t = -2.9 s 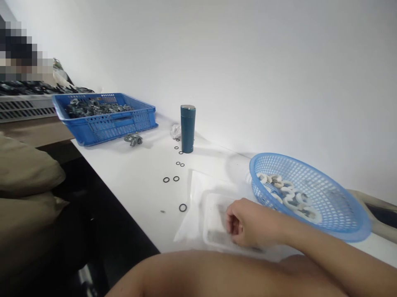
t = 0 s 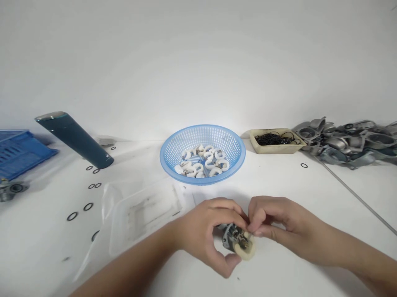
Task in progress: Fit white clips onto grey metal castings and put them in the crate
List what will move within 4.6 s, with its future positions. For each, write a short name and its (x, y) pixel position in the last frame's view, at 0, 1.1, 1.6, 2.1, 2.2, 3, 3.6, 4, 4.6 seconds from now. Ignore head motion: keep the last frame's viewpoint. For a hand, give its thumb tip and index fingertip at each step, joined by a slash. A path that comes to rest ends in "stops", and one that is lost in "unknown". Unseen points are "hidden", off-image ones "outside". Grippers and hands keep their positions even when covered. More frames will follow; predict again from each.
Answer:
grey metal casting: (232, 237) (231, 224) (235, 219) (240, 217) (241, 217) (244, 217) (239, 206) stops
off-white horseshoe-shaped clip: (245, 247) (241, 238) (242, 236) (240, 233) (240, 233) (241, 229) (239, 218) (240, 219) (237, 220)
left hand: (236, 262)/(248, 236) (229, 248)/(249, 229) (226, 244)/(237, 221) (232, 249)/(228, 229) (238, 252)/(230, 228) (241, 240)/(238, 219) (236, 233)/(232, 208) (240, 229)/(236, 208) (232, 233)/(238, 208)
right hand: (251, 229)/(252, 237) (252, 219)/(259, 231) (250, 215)/(257, 229) (250, 214)/(256, 227) (250, 214)/(256, 226) (255, 209)/(257, 220) (255, 208)/(256, 215) stops

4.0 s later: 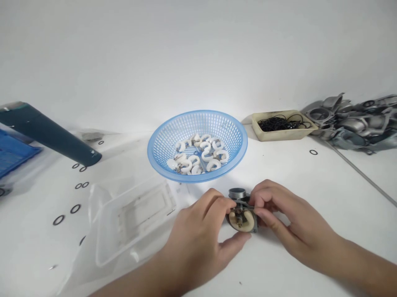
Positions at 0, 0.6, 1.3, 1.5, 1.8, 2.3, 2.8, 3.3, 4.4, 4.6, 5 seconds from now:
grey metal casting: (241, 208) (243, 210) (251, 219) stops
off-white horseshoe-shaped clip: (242, 220) (239, 223) (244, 242) (249, 255) (251, 257) (257, 260) (230, 217) (229, 223) (234, 240) (230, 238) (220, 228)
small thin metal pin: (251, 208) (250, 208) (257, 205) (259, 209) (263, 216) (271, 232) (284, 257) (268, 248) (267, 234) stops
left hand: (242, 231)/(237, 209) (233, 237)/(239, 209) (231, 261)/(246, 216) (241, 281)/(251, 233) (247, 280)/(259, 231) outside/(259, 267) (241, 222)/(235, 226) (236, 217)/(240, 236) (248, 234)/(245, 233) (241, 235)/(251, 231) (222, 211)/(223, 232)
right hand: (259, 207)/(261, 215) (258, 206)/(259, 215) (270, 202)/(269, 212) (303, 236)/(296, 247) (296, 281)/(287, 285) (305, 285)/(283, 282) (303, 250)/(292, 258) (288, 242)/(281, 255) (281, 226)/(282, 244) stops

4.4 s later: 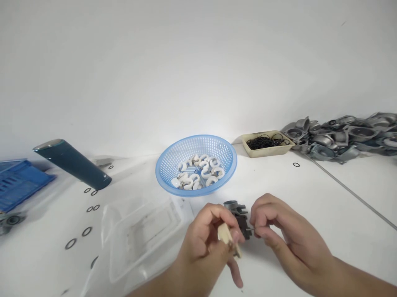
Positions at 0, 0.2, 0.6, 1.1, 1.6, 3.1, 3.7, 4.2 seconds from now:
grey metal casting: (239, 218) (239, 218) (239, 218) (239, 218) (238, 216) (246, 223) (243, 222) (242, 219)
off-white horseshoe-shaped clip: (227, 237) (224, 235) (217, 231) (220, 234) (230, 227) (245, 230) (234, 231) (240, 238)
small thin metal pin: (251, 229) (252, 229) (251, 230) (250, 225) (245, 209) hidden hidden hidden
left hand: (236, 230)/(236, 232) (232, 231)/(239, 228) (217, 215)/(221, 236) (217, 223)/(222, 222) (219, 227)/(226, 218) (231, 236)/(238, 235) (226, 239)/(231, 236) (227, 244)/(232, 244)
right hand: (260, 221)/(262, 236) (260, 222)/(262, 235) (260, 222)/(262, 236) (259, 218)/(261, 230) (250, 201)/(249, 210) (254, 204)/(249, 211) (258, 222)/(259, 231) (257, 220)/(258, 228)

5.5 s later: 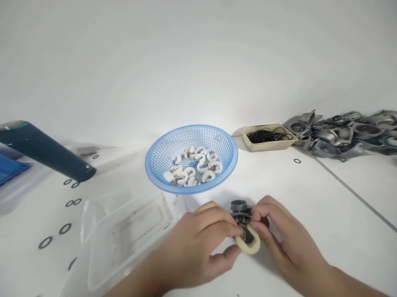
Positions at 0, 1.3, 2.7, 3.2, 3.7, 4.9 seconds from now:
grey metal casting: (242, 218) (243, 211) (242, 210) (242, 209) (242, 209) (245, 207)
off-white horseshoe-shaped clip: (248, 241) (238, 226) (239, 222) (240, 224) (241, 224) (242, 220)
left hand: (238, 249)/(243, 236) (237, 235)/(237, 219) (239, 233)/(241, 217) (239, 235)/(241, 217) (239, 234)/(242, 217) (233, 222)/(240, 218)
right hand: (254, 218)/(256, 230) (255, 209)/(253, 216) (251, 205)/(248, 209) (253, 206)/(249, 211) (254, 209)/(251, 209) (256, 204)/(254, 211)

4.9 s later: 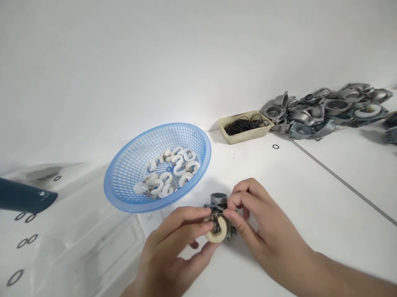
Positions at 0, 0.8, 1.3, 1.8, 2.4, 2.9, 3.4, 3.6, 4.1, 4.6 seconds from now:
right hand: (232, 207)/(230, 216) (229, 211)/(228, 215) (228, 207)/(229, 214) (227, 206)/(228, 216) (226, 214)/(227, 220) (230, 210)/(233, 224) (229, 211)/(230, 221) (229, 213)/(230, 223) (226, 216)/(229, 224) (223, 218)/(225, 224)

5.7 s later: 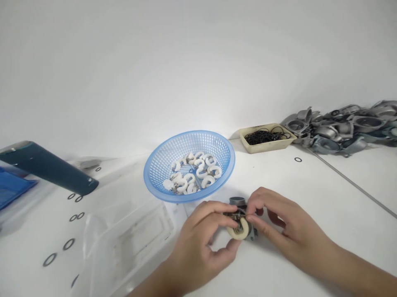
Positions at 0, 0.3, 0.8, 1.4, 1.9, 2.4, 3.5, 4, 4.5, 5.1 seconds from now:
left hand: (232, 237)/(238, 228) (234, 240)/(238, 226) (230, 240)/(237, 224) (230, 240)/(234, 220) (231, 242)/(237, 219) (235, 236)/(238, 222) (247, 243)/(231, 210) (248, 244)/(235, 213) (249, 250)/(236, 215) (245, 244)/(233, 217)

